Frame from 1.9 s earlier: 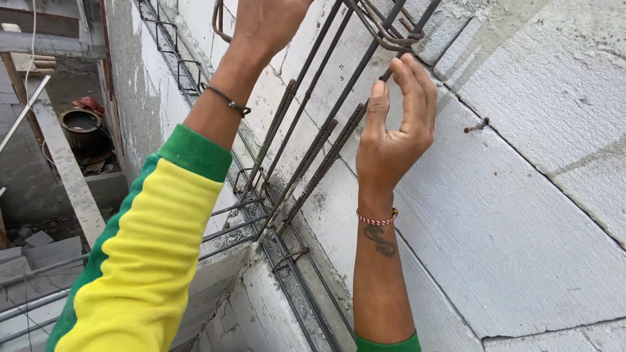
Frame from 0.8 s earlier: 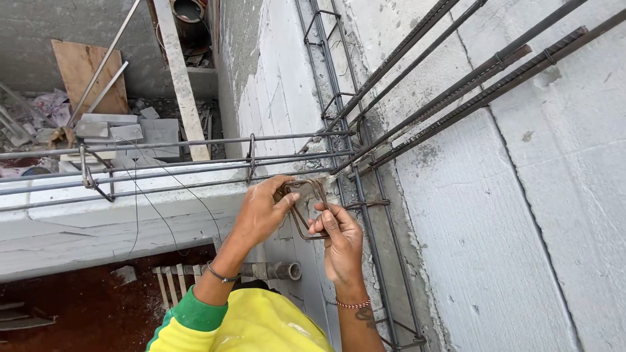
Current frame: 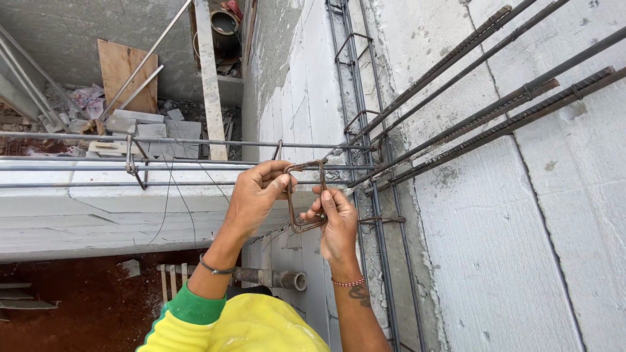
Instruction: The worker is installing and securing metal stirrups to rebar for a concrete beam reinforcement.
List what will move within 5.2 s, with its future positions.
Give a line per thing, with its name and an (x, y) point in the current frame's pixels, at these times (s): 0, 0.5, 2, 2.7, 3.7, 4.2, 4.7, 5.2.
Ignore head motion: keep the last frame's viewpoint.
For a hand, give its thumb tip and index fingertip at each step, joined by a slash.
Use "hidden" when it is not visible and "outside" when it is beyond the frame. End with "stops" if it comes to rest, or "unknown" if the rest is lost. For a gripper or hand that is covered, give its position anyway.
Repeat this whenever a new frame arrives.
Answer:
bunch of rusty square stirrups: (307, 196) (260, 151) hidden hidden (247, 100) stops
left hand: (289, 178)/(294, 169) (245, 125)/(245, 118) (541, 53)/outside outside outside outside outside outside
right hand: (328, 191)/(315, 190) (276, 148)/(284, 138) (531, 140)/(595, 119) outside outside outside/(621, 1) outside/(612, 8) (580, 9)/(590, 20)

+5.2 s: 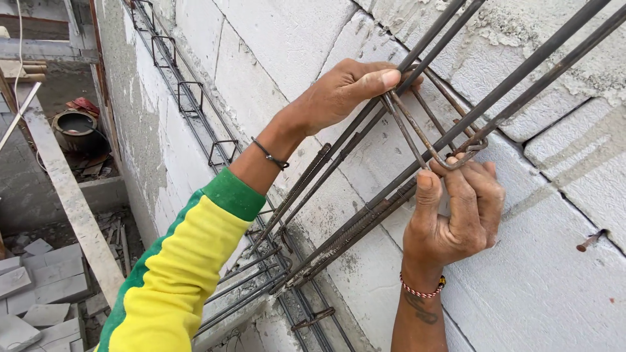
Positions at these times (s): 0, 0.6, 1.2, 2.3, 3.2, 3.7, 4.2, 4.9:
pair of rusty square stirrups: (432, 117) (430, 130) (393, 170) (389, 161) (394, 164) (395, 165) (395, 163) (390, 158)
left hand: (386, 73)/(411, 78) (369, 112)/(390, 111) (348, 145)/(362, 131) (350, 129)/(373, 131) (356, 137)/(375, 129) (356, 134)/(367, 130) (354, 141)/(379, 126) (345, 143)/(379, 131)
right hand: (422, 171)/(433, 169) (409, 193)/(423, 186) (395, 218)/(401, 208) (383, 207)/(401, 211) (362, 193)/(414, 210) (368, 196)/(416, 214) (376, 200)/(410, 218) (350, 216)/(378, 231)

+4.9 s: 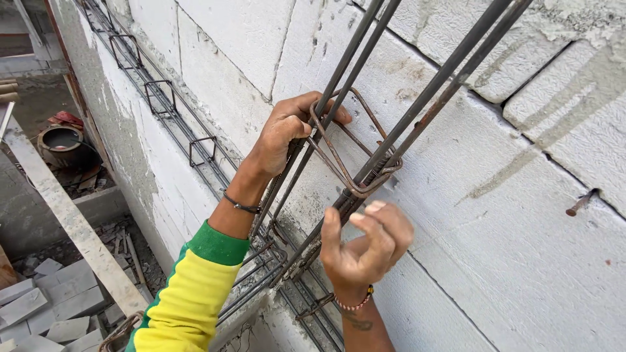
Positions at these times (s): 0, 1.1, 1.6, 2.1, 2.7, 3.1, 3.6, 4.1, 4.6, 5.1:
pair of rusty square stirrups: (354, 140) (358, 163) (380, 157) (380, 157) (380, 157) (380, 157) (380, 157) (357, 180) (344, 133) (353, 131)
left hand: (304, 132)/(340, 113) (307, 162)/(337, 130) (301, 168)/(318, 150) (326, 173)/(307, 146) (352, 202)/(307, 155) (381, 218)/(303, 158) (363, 206)/(301, 161) (353, 207)/(293, 156) (351, 204)/(295, 153) (365, 206)/(307, 150)
right hand: (322, 208)/(351, 219) (271, 172)/(299, 160) (273, 188)/(335, 171) (458, 219)/(460, 208) (411, 217)/(416, 211) (364, 219)/(399, 189) (369, 231)/(398, 194) (315, 144)/(324, 137) (335, 164)/(344, 161) (354, 163)/(360, 162)

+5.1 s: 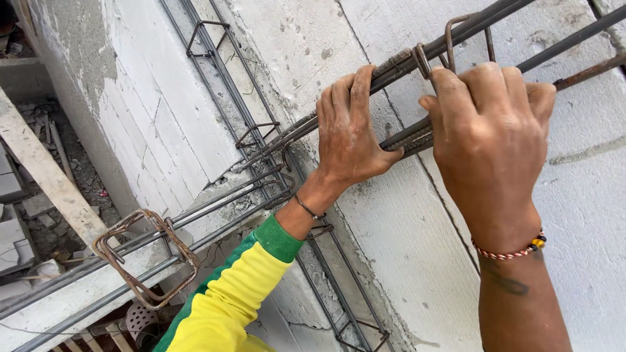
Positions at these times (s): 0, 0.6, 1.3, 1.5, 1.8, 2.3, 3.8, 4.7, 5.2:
pair of rusty square stirrups: (452, 54) (465, 83) (462, 75) (460, 67) (451, 61) (442, 65) (449, 72) (441, 65) (417, 64)
left hand: (402, 148)/(367, 70) (406, 148)/(371, 70) (415, 140)/(368, 69) (414, 144)/(368, 70) (403, 146)/(365, 67) (401, 147)/(366, 67) (401, 148)/(369, 68) (400, 150)/(369, 72) (398, 152)/(372, 75)
right hand: (448, 92)/(453, 92) (464, 141)/(489, 130) (433, 147)/(453, 142) (426, 144)/(448, 132) (434, 113)/(466, 89) (469, 88)/(483, 94) (481, 102)/(490, 104) (443, 86)/(437, 90) (436, 71)/(421, 77)

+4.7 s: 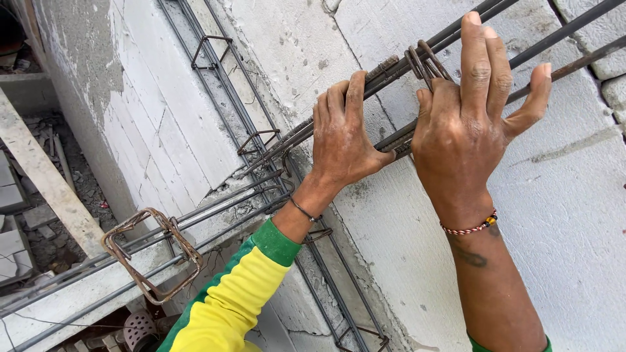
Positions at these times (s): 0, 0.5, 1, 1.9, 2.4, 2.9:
pair of rusty square stirrups: (428, 66) (405, 65) (397, 73) (429, 94) (426, 98) (426, 100)
left hand: (391, 150)/(360, 73) (390, 153)/(363, 76) (397, 145)/(360, 72) (389, 54)/(399, 39) (390, 66)/(397, 58) (405, 76)/(399, 64)
right hand: (429, 86)/(425, 90) (423, 72)/(409, 78) (391, 115)/(393, 117) (421, 140)/(445, 128) (418, 140)/(448, 133) (395, 133)/(449, 121)

